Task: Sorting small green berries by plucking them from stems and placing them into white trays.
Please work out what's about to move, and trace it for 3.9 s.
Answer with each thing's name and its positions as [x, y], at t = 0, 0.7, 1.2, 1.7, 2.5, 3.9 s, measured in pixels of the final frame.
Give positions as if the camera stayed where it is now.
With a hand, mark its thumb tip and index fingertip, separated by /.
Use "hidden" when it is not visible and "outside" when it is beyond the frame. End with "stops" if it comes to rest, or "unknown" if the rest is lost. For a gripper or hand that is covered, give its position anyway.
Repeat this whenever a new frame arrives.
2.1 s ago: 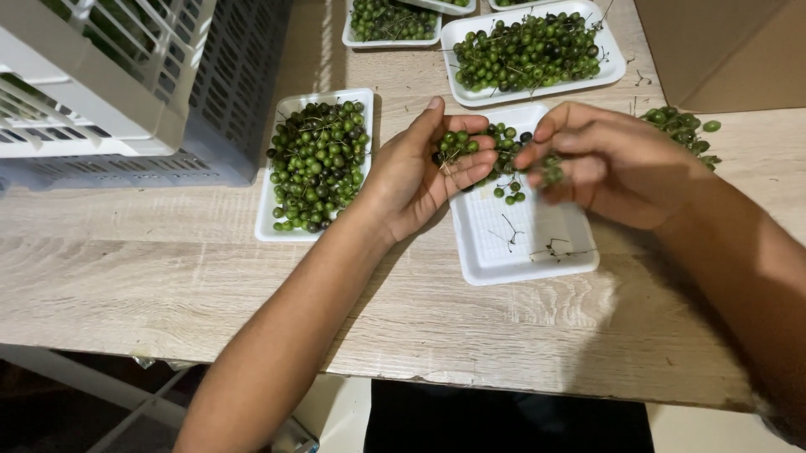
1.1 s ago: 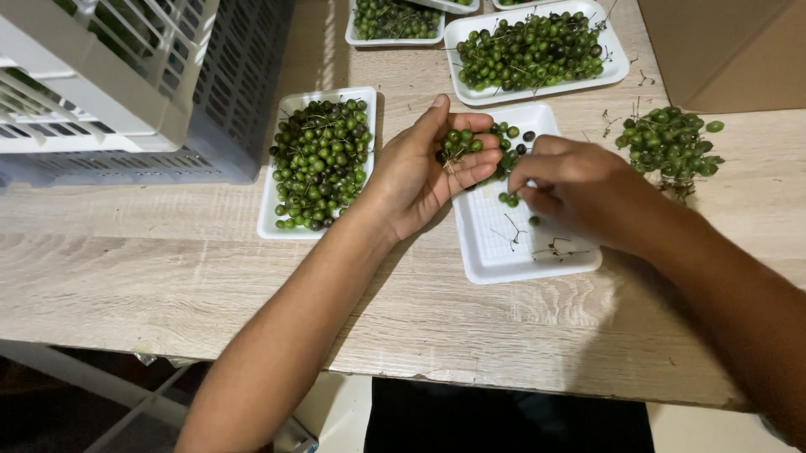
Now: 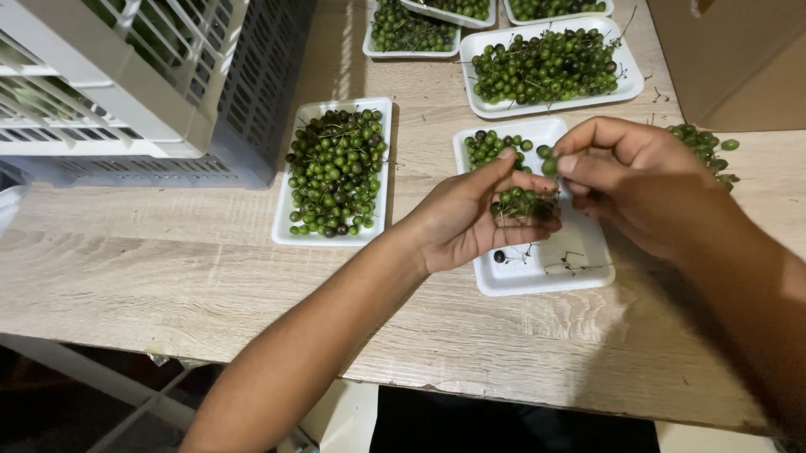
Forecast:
left hand: [513, 153]/[548, 188] [497, 140]/[539, 176] [522, 158]/[547, 178] [519, 168]/[543, 182] [514, 167]/[535, 178] [515, 157]/[542, 178]
right hand: [563, 167]/[556, 166] [546, 210]/[533, 199] [540, 191]/[529, 176] [545, 188]/[535, 190] [539, 204]/[526, 182] [647, 146]/[637, 141]

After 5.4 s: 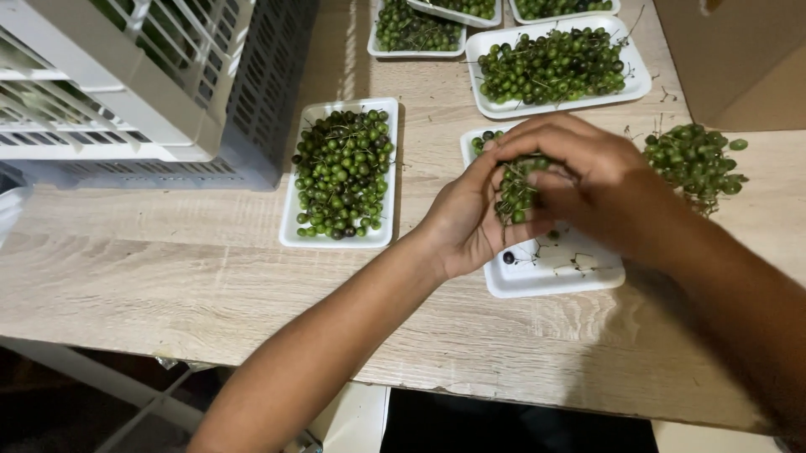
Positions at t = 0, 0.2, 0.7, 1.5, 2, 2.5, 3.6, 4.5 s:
bunch of green berries on stems: [518, 193] [511, 199] [499, 156] [530, 24] hidden hidden hidden hidden
single dark berry: [509, 258] [509, 258] [509, 258] [509, 258] [509, 258] [509, 258] [509, 258] [538, 197]
single green berry: [553, 234] [553, 234] [553, 234] [553, 234] [553, 234] [553, 234] [536, 223] hidden
left hand: [495, 140]/[545, 168] [495, 143]/[532, 164] [478, 115]/[520, 132] [526, 2]/outside [539, 9]/[562, 3] [526, 56]/[555, 30] [493, 145]/[519, 132] [500, 141]/[525, 132]
right hand: [531, 179]/[498, 155] [528, 182]/[489, 158] [678, 73]/[659, 36] [743, 48]/[713, 39] [729, 57]/[700, 52] [694, 74]/[672, 74] [552, 225]/[529, 223] [543, 211]/[535, 195]

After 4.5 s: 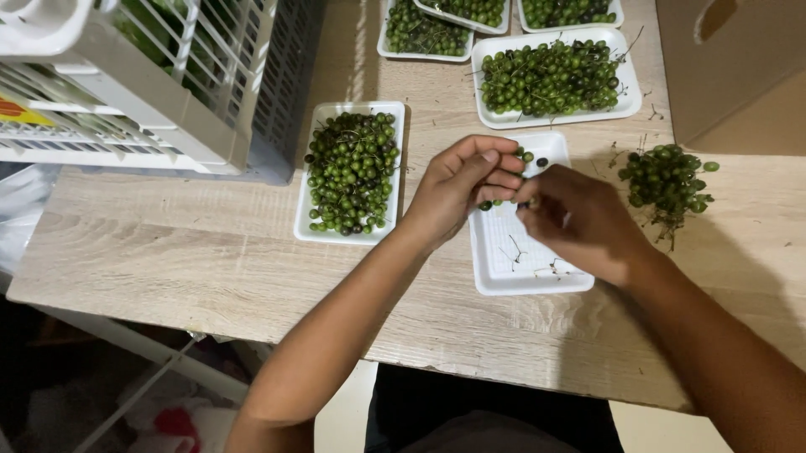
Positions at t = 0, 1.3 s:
single dark berry: [523, 206] [449, 163]
left hand: [493, 155]/[515, 147] [450, 128]/[480, 131]
right hand: [526, 218]/[520, 203] [549, 164]/[521, 160]

